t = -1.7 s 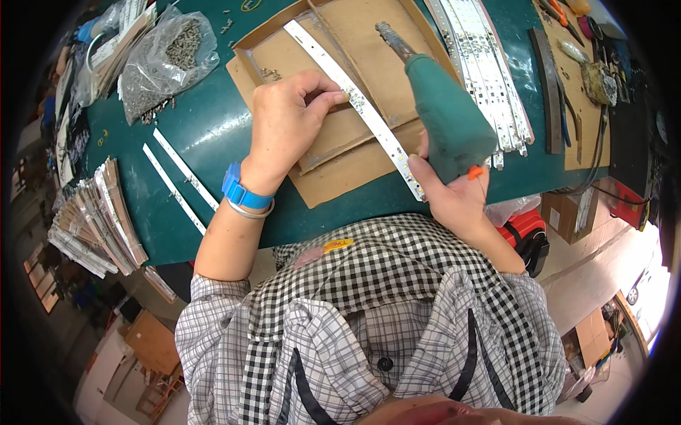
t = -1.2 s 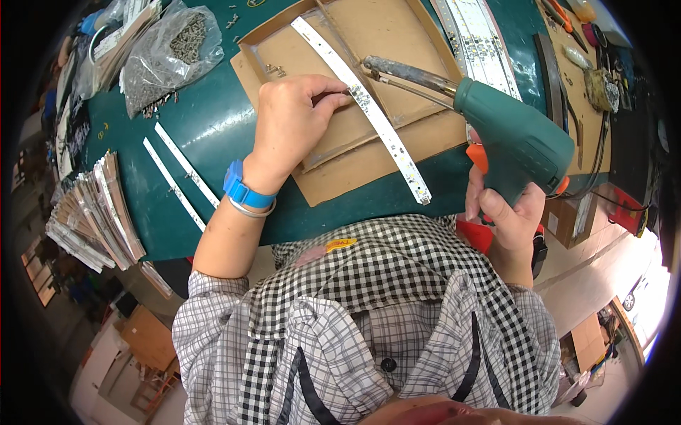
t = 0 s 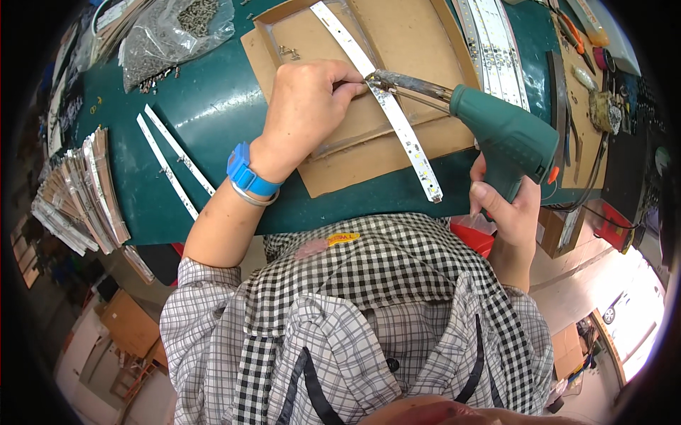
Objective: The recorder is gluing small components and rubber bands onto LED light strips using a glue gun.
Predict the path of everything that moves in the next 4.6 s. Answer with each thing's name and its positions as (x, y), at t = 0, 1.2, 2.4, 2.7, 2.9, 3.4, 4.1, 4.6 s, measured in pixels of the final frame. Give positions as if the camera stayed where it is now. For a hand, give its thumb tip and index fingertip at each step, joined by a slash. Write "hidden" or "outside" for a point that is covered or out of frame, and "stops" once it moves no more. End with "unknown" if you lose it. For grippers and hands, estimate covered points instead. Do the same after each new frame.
green glue gun with orange trigger: (502, 132) (573, 97) (595, 139) (483, 109) (472, 103) (468, 99) (480, 100) (479, 90)
white LED strip: (383, 96) (386, 97) (184, 167) (183, 156) stops
white LED strip: hidden hidden (503, 82) (398, 101) (391, 98) stops
left hand: (359, 84)/(358, 75) (402, 165)/(423, 149) (212, 211)/(224, 190) (272, 85)/(277, 70) (293, 54)/(292, 49) (290, 51)/(296, 44) (350, 84)/(356, 72) (361, 99)/(363, 85)
right hand: (473, 185)/(482, 143) (535, 115)/(555, 113) (523, 182)/(556, 132) (430, 164)/(447, 138) (424, 157)/(439, 142) (415, 150)/(439, 132) (427, 144)/(448, 125) (424, 138)/(448, 118)

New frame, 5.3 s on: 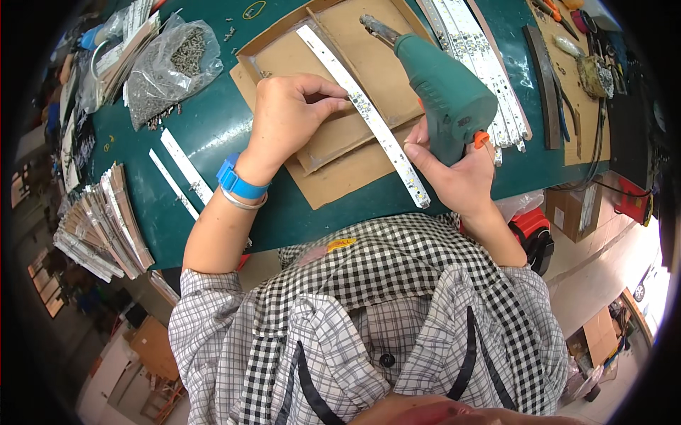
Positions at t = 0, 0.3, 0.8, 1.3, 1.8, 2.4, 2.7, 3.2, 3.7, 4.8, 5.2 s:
green glue gun with orange trigger: (447, 93) (433, 97) (443, 96) (490, 127) (487, 124) (492, 119) (489, 118) (593, 123) (615, 117) (549, 63) (577, 94)
white LED strip: (366, 108) (367, 108) (368, 109) (368, 109) (368, 109) (368, 109) (368, 109) (368, 109) (368, 109) (206, 189) (205, 194)
left hand: (340, 102)/(340, 93) (342, 103)/(343, 94) (346, 103)/(344, 94) (347, 103)/(343, 96) (345, 102)/(342, 96) (346, 102)/(343, 96) (346, 102)/(343, 95) (347, 101)/(344, 95) (344, 125)/(352, 107) (230, 219)/(239, 210) (223, 225)/(234, 212)
right hand: (407, 147)/(422, 124) (401, 150)/(412, 118) (414, 147)/(425, 125) (463, 188)/(470, 143) (462, 189)/(467, 150) (468, 184)/(471, 146) (466, 184)/(469, 150) (552, 181)/(554, 110) (560, 122)/(582, 110) (508, 110)/(531, 78) (505, 162)/(537, 94)

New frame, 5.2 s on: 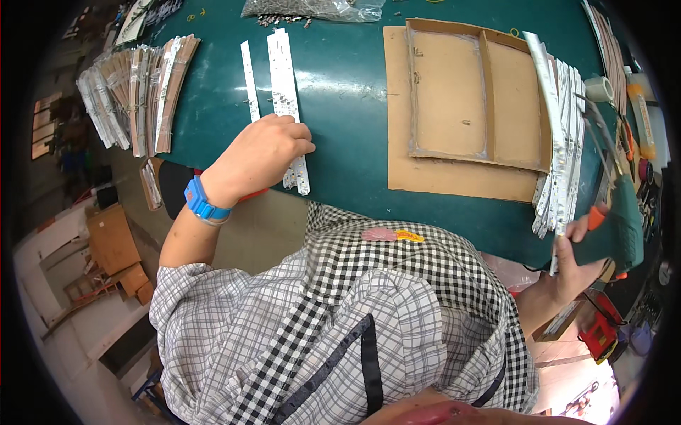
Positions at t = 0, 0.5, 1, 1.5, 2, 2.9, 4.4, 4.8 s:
green glue gun with orange trigger: (624, 218) (564, 188) (545, 178) (529, 174) (535, 178) (531, 175) (530, 173) (562, 206)
white LED strip: (293, 110) (301, 92) stops
white LED strip: (559, 143) (498, 144) (490, 139) stops
left hand: (288, 151)/(307, 145) (353, 121)/(363, 114) (458, 121)/(460, 115) (444, 108)/(450, 104) (458, 111)/(462, 107) (468, 118)/(467, 112) stops
right hand: (559, 236)/(598, 203) (505, 214)/(537, 182) (501, 198)/(515, 196) (496, 199)/(527, 168) (499, 199)/(523, 175) (497, 201)/(521, 173) (489, 198)/(507, 181) (527, 237)/(544, 202)

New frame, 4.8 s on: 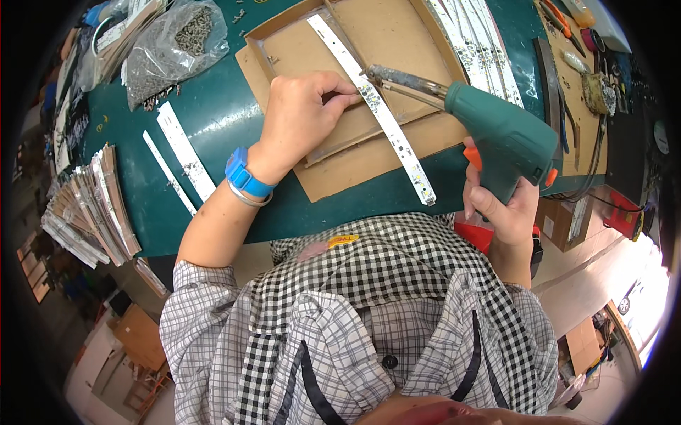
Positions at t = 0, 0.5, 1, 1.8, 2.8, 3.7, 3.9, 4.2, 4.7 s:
green glue gun with orange trigger: (500, 132) (493, 132) (514, 136) (520, 90) (499, 107) (464, 120) (462, 119) (458, 117) (452, 114)
white LED strip: (375, 102) (375, 102) (375, 102) (375, 102) (205, 179) (204, 165) stops
white LED strip: hidden hidden hidden hidden (377, 110) (369, 111) (369, 111) (365, 111) (362, 110)
left hand: (352, 95)/(351, 88) (351, 95)/(350, 88) (354, 95)/(351, 88) (359, 129)/(373, 109) (218, 203)/(229, 192) (276, 78)/(277, 71) (279, 79)/(275, 73) (329, 90)/(327, 81) (329, 95)/(337, 82)
right hand: (470, 188)/(479, 136) (463, 191)/(470, 152) (482, 190)/(491, 141) (497, 123)/(531, 96) (440, 175)/(465, 115) (413, 164)/(426, 159) (413, 164)/(425, 158) (408, 161)/(422, 158) (404, 162)/(420, 155)

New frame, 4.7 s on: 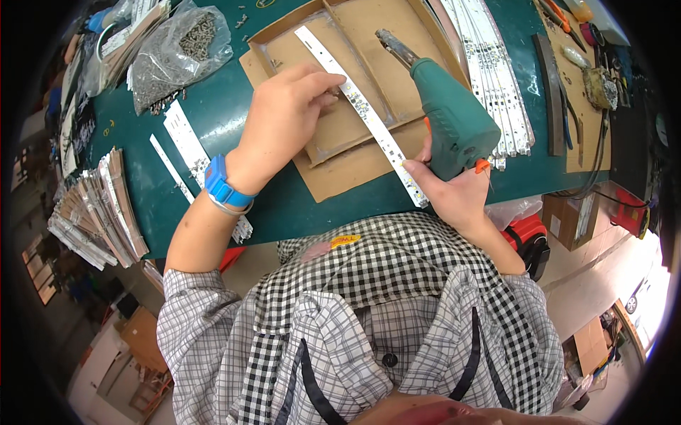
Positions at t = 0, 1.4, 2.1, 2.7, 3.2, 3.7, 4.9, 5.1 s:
green glue gun with orange trigger: (453, 113) (485, 85) (482, 93) (487, 94) (490, 96) (493, 98) (498, 100) (500, 99)
small metal component: (335, 91) (399, 138) (402, 147) (404, 152) (405, 152) (407, 152) stops
left hand: (332, 97)/(339, 84) (394, 141)/(397, 128) (391, 128)/(392, 165) (400, 162)/(397, 145) (395, 163)/(399, 143) stops
right hand: (407, 161)/(423, 154) (409, 143)/(433, 84) (413, 155)/(436, 89) (417, 155)/(436, 93) (416, 154)/(439, 92) (415, 157)/(440, 90) (417, 158)/(445, 89) (416, 156)/(447, 86)

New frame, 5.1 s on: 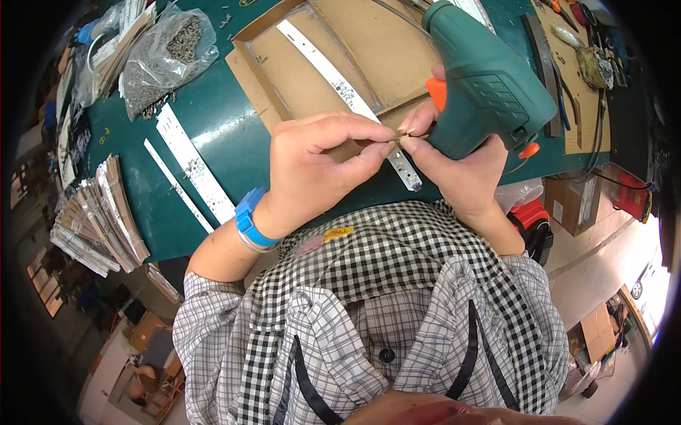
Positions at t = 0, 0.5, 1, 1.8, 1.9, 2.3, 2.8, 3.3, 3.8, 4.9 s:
green glue gun with orange trigger: (486, 76) (497, 83) (500, 90) (495, 104) (501, 97) (525, 91) (534, 92) (629, 146) (550, 84) (433, 62)
small metal component: (398, 136) (398, 140) (399, 143) (402, 140) (384, 125) hidden hidden hidden hidden hidden
left hand: (377, 149)/(383, 133) (381, 149)/(384, 136) (382, 146)/(381, 137) (394, 149)/(396, 129) (373, 130)/(377, 111) (217, 9)/outside outside outside (295, 58)/(298, 61) (361, 128)/(362, 119)
right hand: (402, 142)/(430, 68) (403, 143)/(437, 72) (401, 152)/(434, 79) (405, 146)/(435, 83) (414, 140)/(449, 79) (441, 130)/(481, 78) (456, 131)/(492, 80) (559, 158)/(597, 114) (489, 140)/(510, 78) (389, 116)/(399, 82)

